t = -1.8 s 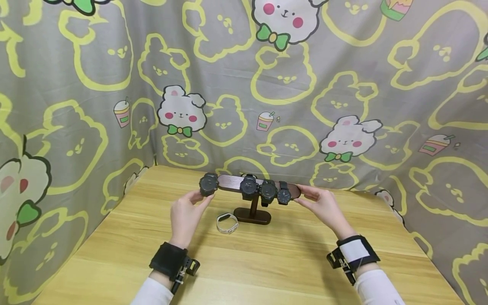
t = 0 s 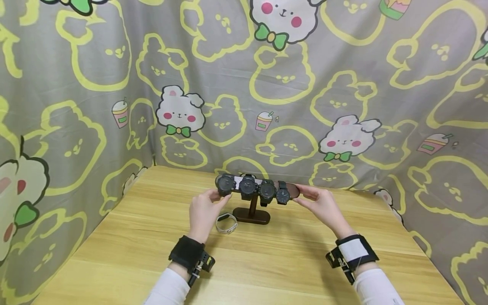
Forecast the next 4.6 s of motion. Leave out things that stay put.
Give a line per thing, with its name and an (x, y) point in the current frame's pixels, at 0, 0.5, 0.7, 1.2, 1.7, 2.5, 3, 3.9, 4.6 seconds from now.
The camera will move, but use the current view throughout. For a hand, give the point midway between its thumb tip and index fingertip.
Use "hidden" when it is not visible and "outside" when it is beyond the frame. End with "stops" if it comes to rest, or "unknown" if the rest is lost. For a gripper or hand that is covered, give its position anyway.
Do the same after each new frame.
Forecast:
left hand: (232, 195) (234, 195) (235, 195) (235, 196) (236, 198) (235, 199) (230, 204) (221, 227) (224, 230)

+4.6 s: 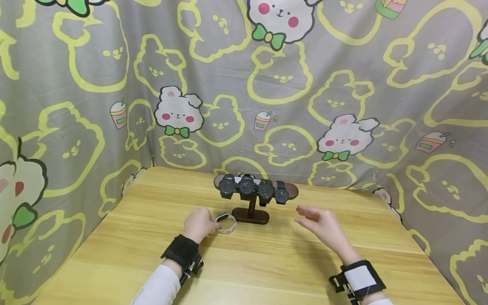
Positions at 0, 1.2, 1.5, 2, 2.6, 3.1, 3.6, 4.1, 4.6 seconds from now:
white fitness band with black screen: (225, 224) (228, 234) (231, 236) (239, 234) (250, 228) (259, 228) (264, 226) (266, 226) (269, 226)
left hand: (222, 230) (225, 231) (229, 231) (236, 227) (248, 219) (258, 216) (264, 213) (269, 212) (272, 213)
right hand: (301, 214) (300, 216) (299, 219) (293, 228) (281, 238) (273, 244) stops

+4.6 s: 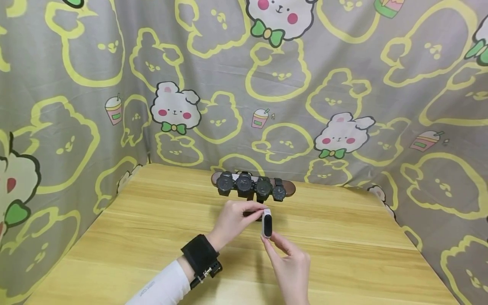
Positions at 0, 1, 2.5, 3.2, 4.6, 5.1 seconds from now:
white fitness band with black screen: (267, 224) (278, 223) (298, 218) (301, 216) (295, 191) (291, 190)
left hand: (270, 211) (264, 216) (213, 185) (221, 179) stops
right hand: (271, 238) (282, 237) (301, 229) (305, 226) (299, 199) (295, 199)

